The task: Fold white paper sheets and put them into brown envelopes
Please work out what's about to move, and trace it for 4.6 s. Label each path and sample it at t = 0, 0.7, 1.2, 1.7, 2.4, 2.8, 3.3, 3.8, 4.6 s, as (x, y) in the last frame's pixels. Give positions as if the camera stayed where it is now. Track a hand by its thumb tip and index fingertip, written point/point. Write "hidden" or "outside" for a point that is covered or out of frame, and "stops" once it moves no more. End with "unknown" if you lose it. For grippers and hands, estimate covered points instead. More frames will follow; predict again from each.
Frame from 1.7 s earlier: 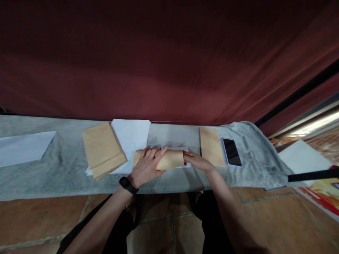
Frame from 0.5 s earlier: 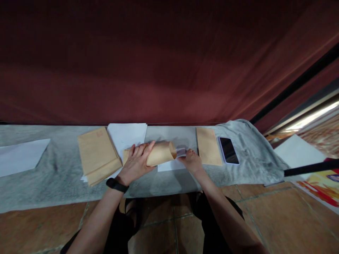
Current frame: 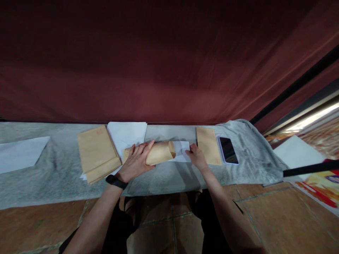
brown envelope: (151, 154) (148, 153) (149, 154) (150, 156) (155, 156) (155, 156) (156, 157) (157, 152) (159, 154)
folded white paper sheet: (179, 152) (184, 145) (184, 148) (181, 150) (176, 149) (177, 148) hidden hidden hidden
left hand: (153, 165)/(154, 141) (154, 164)/(151, 140) (155, 165)/(149, 140) (156, 166)/(153, 141) (161, 169)/(158, 143) (160, 168)/(158, 143) (160, 169)/(158, 143) (166, 167)/(172, 152) (155, 170)/(169, 159)
right hand: (186, 152)/(188, 152) (196, 143)/(197, 146) (196, 146)/(197, 150) (192, 149)/(194, 152) (173, 155)/(171, 155) (172, 155)/(172, 152) unknown

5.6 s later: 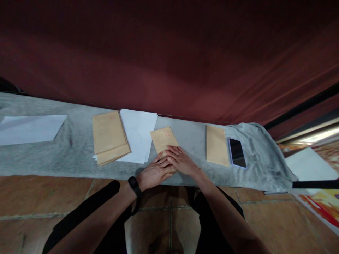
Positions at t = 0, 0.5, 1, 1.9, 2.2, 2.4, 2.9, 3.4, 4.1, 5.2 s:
left hand: (171, 174)/(179, 168) (171, 172)/(177, 168) (168, 173)/(178, 171) (149, 135)/(156, 135) (169, 134)/(170, 132) (170, 132)/(173, 129) (170, 135)/(168, 127) (163, 134)/(161, 130) (161, 139)/(172, 140) (169, 142)/(167, 133)
right hand: (168, 159)/(163, 152) (161, 140)/(162, 131) (160, 151)/(157, 142) (165, 154)/(164, 144) (166, 162)/(164, 152) (167, 162)/(163, 153) (169, 165)/(166, 155) (174, 166)/(172, 154) (174, 167)/(173, 154) (171, 180)/(171, 163)

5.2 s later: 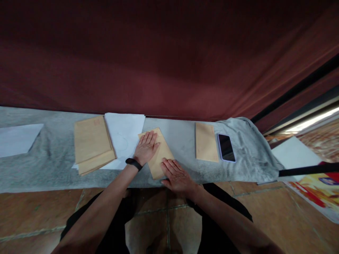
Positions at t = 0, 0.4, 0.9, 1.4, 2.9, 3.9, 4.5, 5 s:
brown envelope: (156, 152) (156, 152) (155, 151) (154, 151) (156, 152) (165, 147) stops
left hand: (158, 144)/(155, 135) (164, 153)/(163, 142) (169, 175)/(171, 163) (168, 182)/(174, 169) (159, 176)/(166, 171) (161, 172)/(167, 168) stops
right hand: (161, 183)/(160, 166) (170, 168)/(163, 163) (166, 155)/(161, 152) (151, 148)/(150, 139) (169, 174)/(165, 165) (178, 165)/(174, 165) (166, 160)/(161, 153) (165, 151)/(165, 140)

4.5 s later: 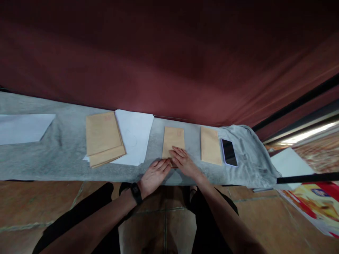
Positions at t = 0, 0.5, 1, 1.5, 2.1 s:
right hand: (173, 159)/(169, 152) (172, 150)/(173, 140) (170, 160)/(167, 150) (176, 148)/(174, 139) (176, 144)/(178, 135)

